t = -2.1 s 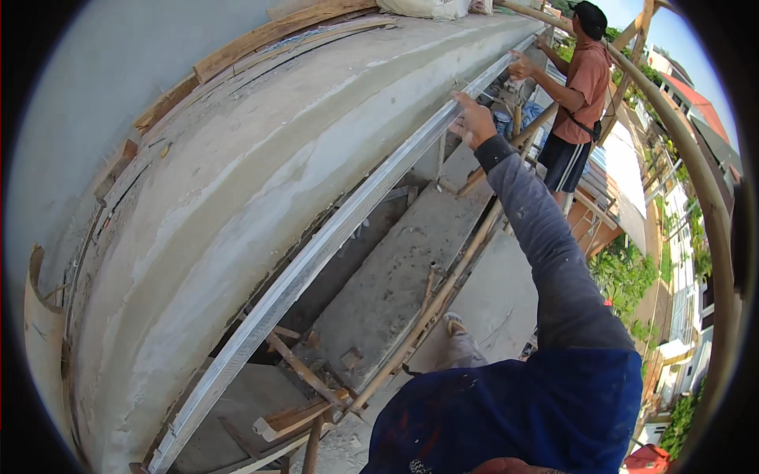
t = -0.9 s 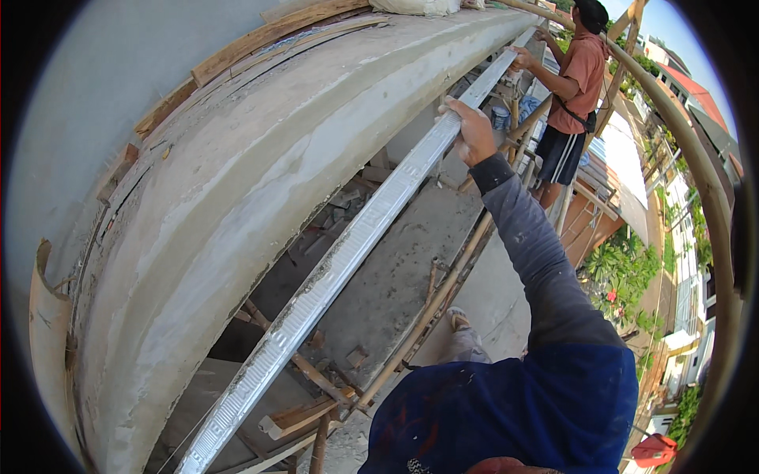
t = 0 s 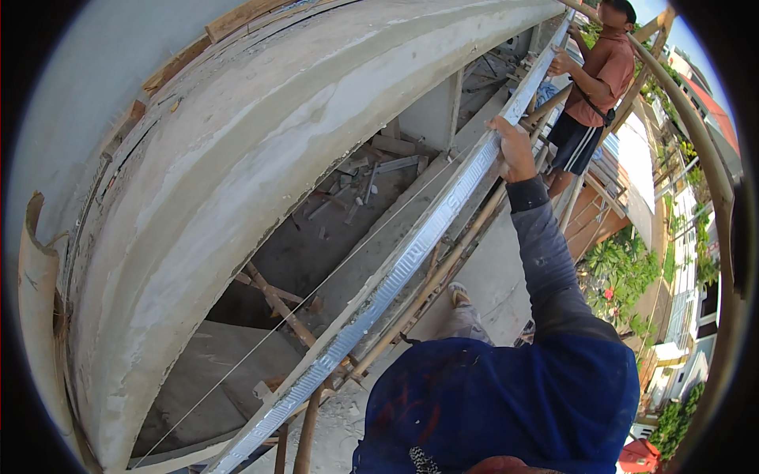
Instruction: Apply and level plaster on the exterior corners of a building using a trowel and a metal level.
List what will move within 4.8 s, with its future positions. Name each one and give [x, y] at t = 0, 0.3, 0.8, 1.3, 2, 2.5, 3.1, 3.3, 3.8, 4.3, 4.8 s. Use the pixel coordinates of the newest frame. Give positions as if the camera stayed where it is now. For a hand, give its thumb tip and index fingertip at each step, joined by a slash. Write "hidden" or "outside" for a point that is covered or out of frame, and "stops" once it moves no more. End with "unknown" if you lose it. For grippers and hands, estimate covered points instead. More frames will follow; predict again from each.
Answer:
long metal straightedge level: [429, 231] [441, 215] [445, 219] [404, 245] [460, 127] stops
left hand: [186, 469]/outside outside [191, 462]/outside [251, 419]/[225, 411] [309, 334]/[264, 312] [190, 363]/[149, 395] [141, 411]/[130, 429] [128, 423]/[123, 438] [148, 369]/[96, 387] [195, 296]/[116, 278] [226, 262]/[151, 227]
right hand: [494, 118]/[491, 123] [508, 107]/[505, 107] [513, 101]/[513, 103] [497, 121]/[492, 120] [306, 262]/[269, 228] [336, 297]/[315, 259] [360, 299]/[338, 265] [363, 299]/[341, 269] [375, 304]/[356, 272] [406, 282]/[397, 242] [427, 289]/[425, 253]

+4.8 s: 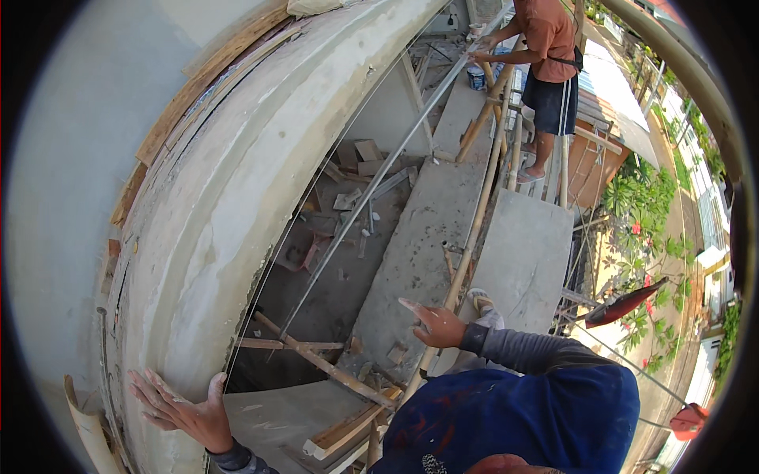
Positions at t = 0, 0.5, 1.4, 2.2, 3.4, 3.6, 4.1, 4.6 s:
left hand: [214, 376]/[147, 372] [215, 333]/[160, 328] [192, 316]/[147, 313] [192, 304]/[154, 298] [195, 270]/[149, 268] [176, 282]/[148, 282] [193, 282]/[162, 287] [198, 273]/[167, 277]
right hand: [419, 332]/[404, 300] [440, 284]/[440, 249] [401, 96]/[401, 63] [510, 394]/[518, 390] [487, 115]/[487, 122] [451, 50]/[450, 56] [429, 71]/[427, 76] [458, 124]/[465, 121]

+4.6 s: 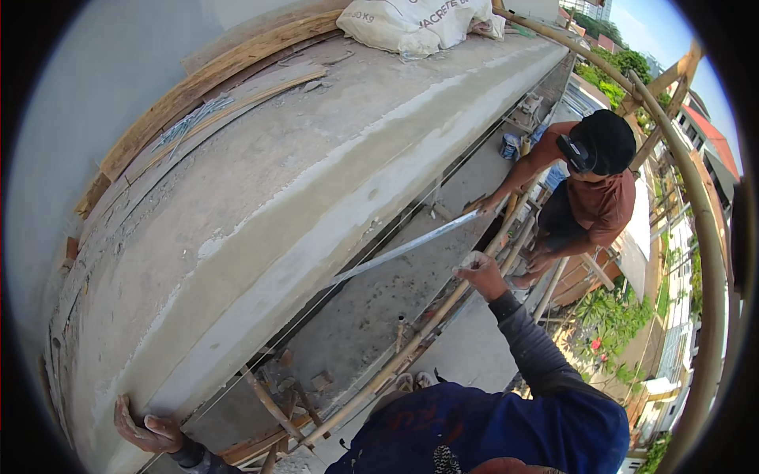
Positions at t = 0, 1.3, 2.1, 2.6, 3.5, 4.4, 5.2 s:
left hand: [143, 419]/[117, 399] [143, 423]/[115, 398] [217, 319]/[153, 291] [218, 307]/[172, 285] [354, 267]/[300, 232] [338, 253]/[276, 223] [366, 255]/[284, 219]
right hand: [456, 272]/[466, 271] [508, 259]/[511, 265] [560, 96]/[559, 101] [497, 259]/[497, 255] [479, 272]/[478, 262] [514, 282]/[515, 278] [512, 280]/[512, 276]

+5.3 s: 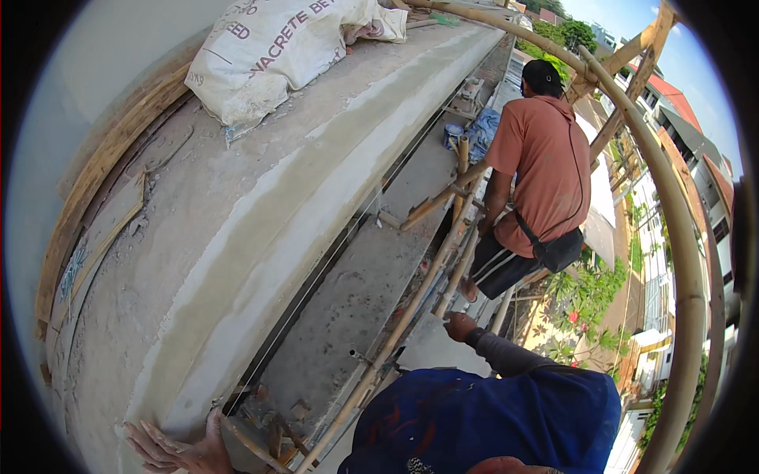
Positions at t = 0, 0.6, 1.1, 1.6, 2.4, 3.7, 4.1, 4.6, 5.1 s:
right hand: [445, 325]/[446, 318] [442, 321]/[443, 314] [441, 320]/[441, 314] [435, 317]/[433, 311] [434, 315]/[434, 310] [431, 316]/[431, 311] [433, 315]/[434, 308] [439, 314]/[439, 308] [468, 261]/[464, 237]

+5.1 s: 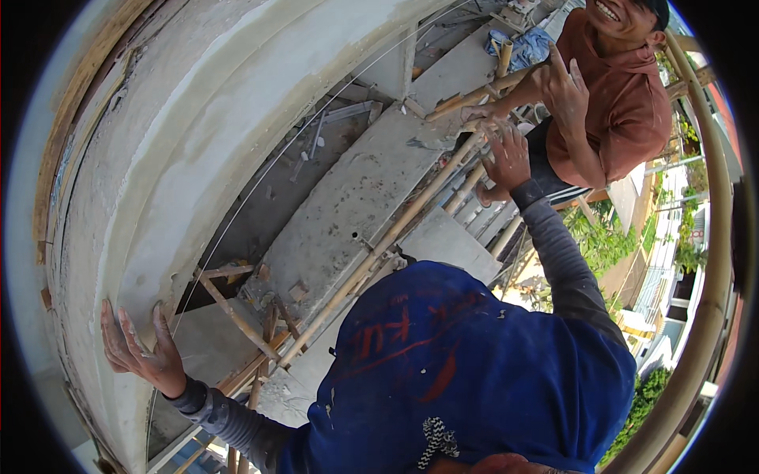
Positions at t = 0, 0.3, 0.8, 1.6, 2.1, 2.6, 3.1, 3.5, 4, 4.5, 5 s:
plaster-coated pointed trowel: [472, 127] [443, 150] [442, 148] [217, 279] [206, 286] [188, 296] [185, 305] [192, 312] [186, 328] [180, 336] [172, 344]
left hand: [150, 309]/[118, 305] [140, 309]/[108, 304] [144, 305]/[117, 297] [251, 372]/[237, 372] [300, 370]/[293, 370] [170, 365]/[170, 341] [282, 357]/[288, 355] [320, 379]/[321, 382] [309, 371]/[308, 372] stops
right hand: [492, 156]/[492, 127] [480, 150]/[470, 127] [477, 137]/[473, 123] [302, 267]/[297, 253] [285, 269]/[283, 254] [262, 281]/[258, 267] [258, 290]/[251, 276] [265, 288]/[259, 275] [258, 301]/[252, 287] [250, 309]/[243, 297] [244, 316]/[236, 304]

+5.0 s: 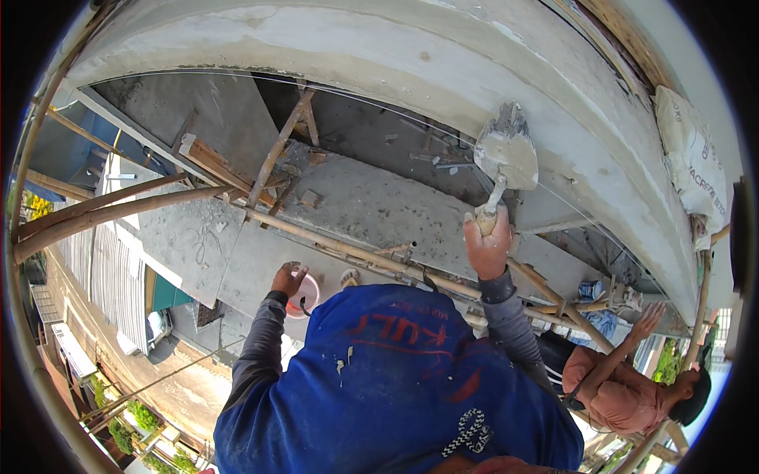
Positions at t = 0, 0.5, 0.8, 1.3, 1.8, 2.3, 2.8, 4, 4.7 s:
plaster-coated pointed trowel: [504, 165] [493, 145] [442, 112] [428, 114] [410, 112] [396, 105] [381, 103] [324, 83] [365, 91]
left hand: [307, 269]/[298, 264] [301, 269]/[293, 267] [300, 274]/[291, 269] [298, 278]/[291, 273] [292, 283]/[285, 276] [295, 283]/[287, 279] [287, 286]/[280, 280] [296, 314]/[288, 313] [283, 310]/[274, 309]
right hand: [470, 217]/[484, 208] [454, 207]/[467, 198] [421, 184]/[436, 172] [407, 181]/[421, 169] [392, 178]/[406, 165] [380, 174]/[393, 159] [367, 170]/[380, 156] [319, 152]/[331, 135] [353, 165]/[365, 149]

